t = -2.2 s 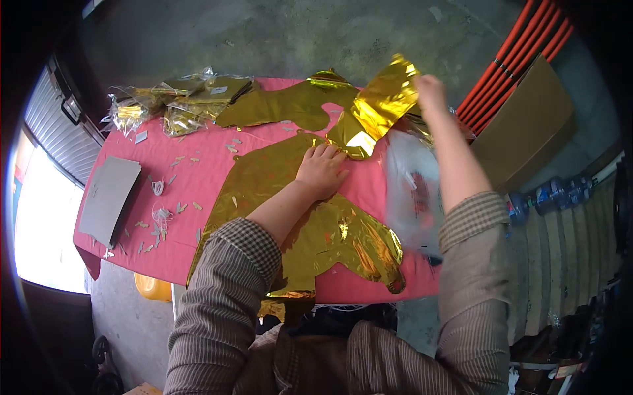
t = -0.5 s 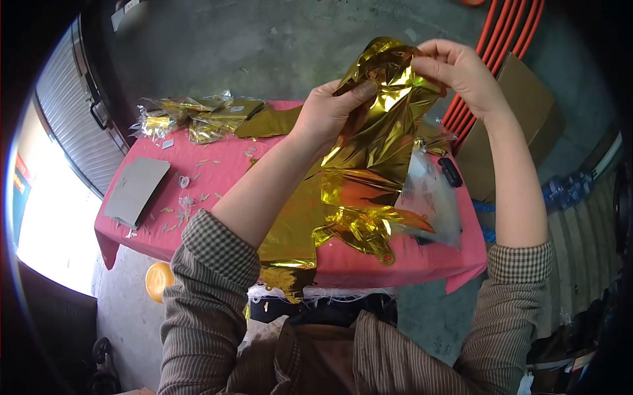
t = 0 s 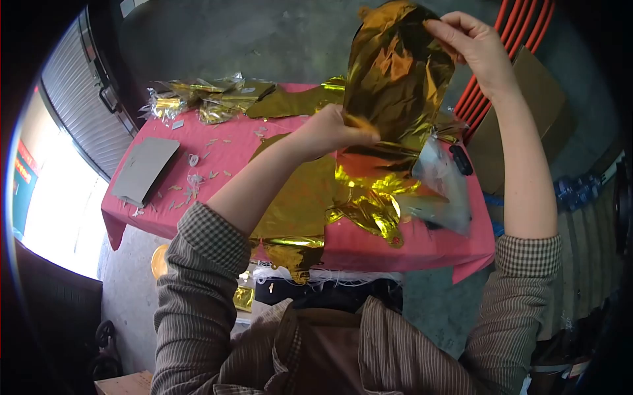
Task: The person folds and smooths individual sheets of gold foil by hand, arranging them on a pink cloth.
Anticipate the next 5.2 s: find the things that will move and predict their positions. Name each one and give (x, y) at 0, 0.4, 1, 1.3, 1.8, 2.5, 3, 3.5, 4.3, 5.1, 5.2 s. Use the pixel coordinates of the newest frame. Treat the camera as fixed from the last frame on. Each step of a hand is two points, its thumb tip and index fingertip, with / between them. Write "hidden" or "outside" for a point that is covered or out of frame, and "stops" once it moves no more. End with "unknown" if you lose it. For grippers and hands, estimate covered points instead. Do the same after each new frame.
gold foil sheet: (396, 89) (371, 59) (296, 236) (295, 219) (307, 187) (302, 191) (302, 192) (300, 182) (309, 162) (282, 136) (280, 130)
left hand: (372, 136)/(372, 128) (313, 96)/(318, 85) (268, 196)/(277, 189) (270, 196)/(277, 190) (295, 173)/(296, 153) (299, 163)/(300, 166) (302, 167)/(301, 167) (288, 151)/(294, 150) (299, 180)/(298, 155) (248, 89)/(273, 84) (236, 88)/(263, 80)
right hand: (432, 29)/(431, 34) (450, 23)/(447, 23) (323, 277)/(323, 270) (329, 233)/(329, 229) (329, 161)/(331, 162) (323, 178)/(319, 164) (323, 181)/(319, 165) (326, 183)/(329, 175) (335, 121)/(331, 123) (360, 180)/(366, 164) (365, 169)/(374, 152)

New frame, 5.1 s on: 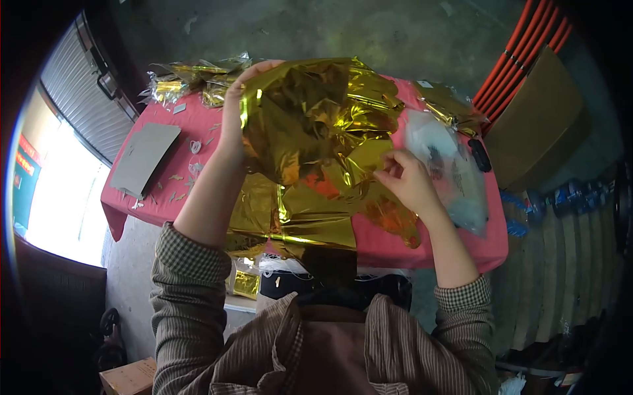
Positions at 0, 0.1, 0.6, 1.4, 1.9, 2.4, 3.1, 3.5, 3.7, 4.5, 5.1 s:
gold foil sheet: (295, 123) (292, 116) (246, 85) (256, 77) (310, 199) (301, 209) (314, 202) (310, 226) (309, 228) (307, 212) (302, 219)
gold foil sheet: (364, 163) (368, 161) (364, 138) (439, 99) (421, 95) stops
left hand: (254, 69)/(285, 64) (240, 69)/(273, 60) (159, 72)/(172, 50) (211, 48)/(227, 36) (297, 172)/(296, 159) (294, 182)/(296, 168) (273, 206)/(273, 194) (272, 206)/(273, 192) (272, 206)/(272, 193) (271, 204)/(271, 192) (262, 206)/(266, 194)
right hand: (379, 174)/(385, 156) (384, 161)/(394, 143) (402, 123)/(401, 126) (478, 114)/(481, 114) (427, 132)/(424, 131) (331, 178)/(326, 166) (340, 182)/(332, 159) (324, 213)/(312, 201) (324, 201)/(316, 182) (286, 162)/(292, 137) (286, 163)/(293, 137)

